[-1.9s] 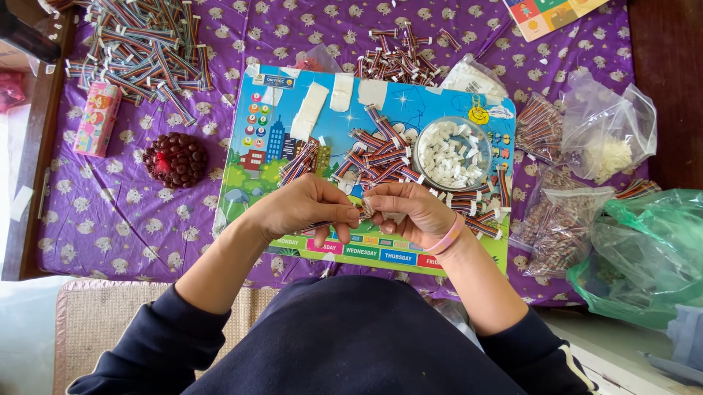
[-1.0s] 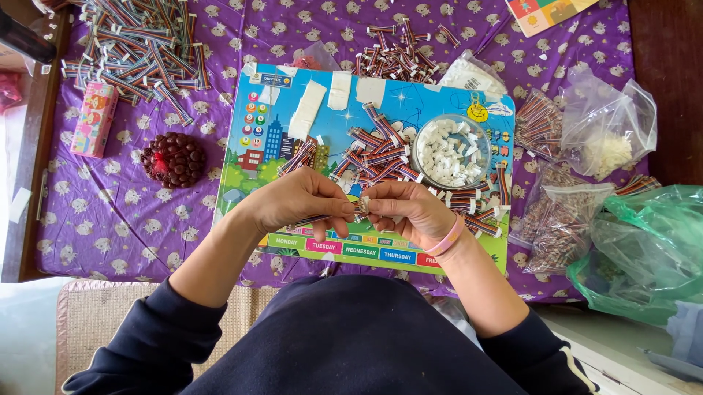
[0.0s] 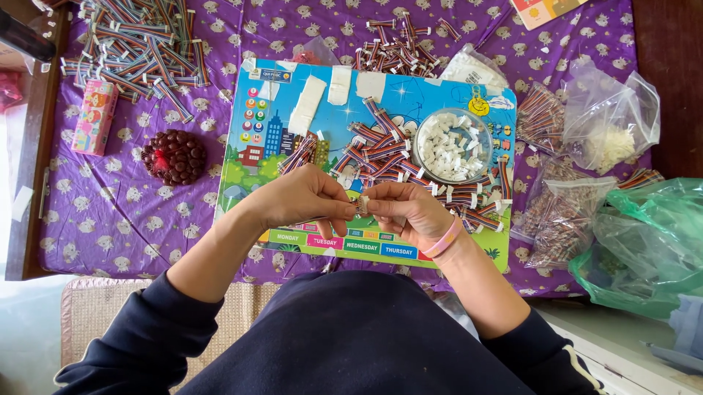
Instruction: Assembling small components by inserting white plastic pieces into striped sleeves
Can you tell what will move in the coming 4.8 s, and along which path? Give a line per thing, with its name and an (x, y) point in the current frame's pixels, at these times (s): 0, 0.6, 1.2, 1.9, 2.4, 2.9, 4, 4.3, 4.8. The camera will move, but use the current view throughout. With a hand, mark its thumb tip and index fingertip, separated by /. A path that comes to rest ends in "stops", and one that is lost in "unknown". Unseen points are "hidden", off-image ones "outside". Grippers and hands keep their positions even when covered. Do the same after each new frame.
striped ribbon cable: (332, 214) (350, 206) (353, 198) (388, 160) hidden hidden hidden hidden hidden
striped ribbon cable: hidden hidden hidden (295, 178) (307, 163) (340, 185) (333, 216) (335, 220) (340, 208)
left hand: (352, 213)/(355, 219) (354, 208)/(356, 221) (350, 200)/(348, 222) (298, 161)/(296, 166) (309, 179)/(307, 172) (340, 163)/(350, 167) (353, 204)/(359, 209) (357, 208)/(363, 212) (359, 201)/(367, 206)
right hand: (370, 207)/(364, 198) (362, 211)/(363, 203) (360, 202)/(361, 194) (409, 161)/(406, 161) (345, 185)/(340, 191) (346, 215)/(341, 218) (371, 195)/(363, 184) (369, 197)/(362, 188) (369, 203)/(362, 194)

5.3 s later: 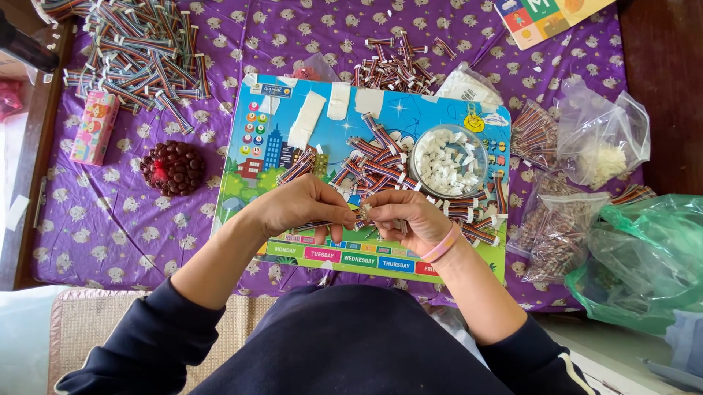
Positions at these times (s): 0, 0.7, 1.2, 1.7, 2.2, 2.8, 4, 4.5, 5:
striped ribbon cable: (330, 223) (329, 217) (351, 213) (352, 210) (353, 206) (360, 163) hidden hidden hidden
striped ribbon cable: (309, 209) (309, 209) (309, 209) (309, 209) (309, 209) (309, 209) (319, 202) (337, 182) (335, 202)
left hand: (352, 220)/(354, 227) (353, 215)/(356, 220) (353, 214)/(357, 221) (355, 209)/(356, 223) (348, 201)/(350, 214) (338, 163)/(339, 163) (319, 194)/(315, 196) (343, 198)/(345, 199) (345, 182)/(354, 187)
right hand: (373, 215)/(366, 205) (370, 212)/(364, 202) (366, 211)/(364, 203) (358, 208)/(361, 200) (360, 208)/(364, 201) (386, 165)/(388, 166) (341, 212)/(335, 213) (337, 205)/(333, 207) (360, 209)/(351, 214)

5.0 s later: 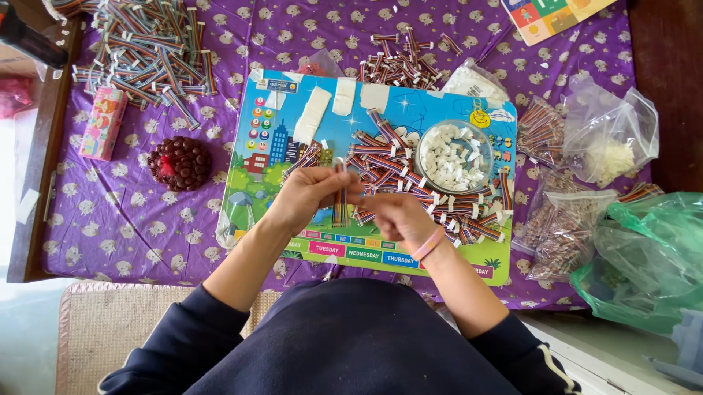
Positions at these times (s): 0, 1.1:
striped ribbon cable: (341, 195) (343, 220)
left hand: (350, 176)/(360, 181) (365, 209)/(371, 218)
right hand: (365, 203)/(356, 208) (374, 189)/(372, 185)

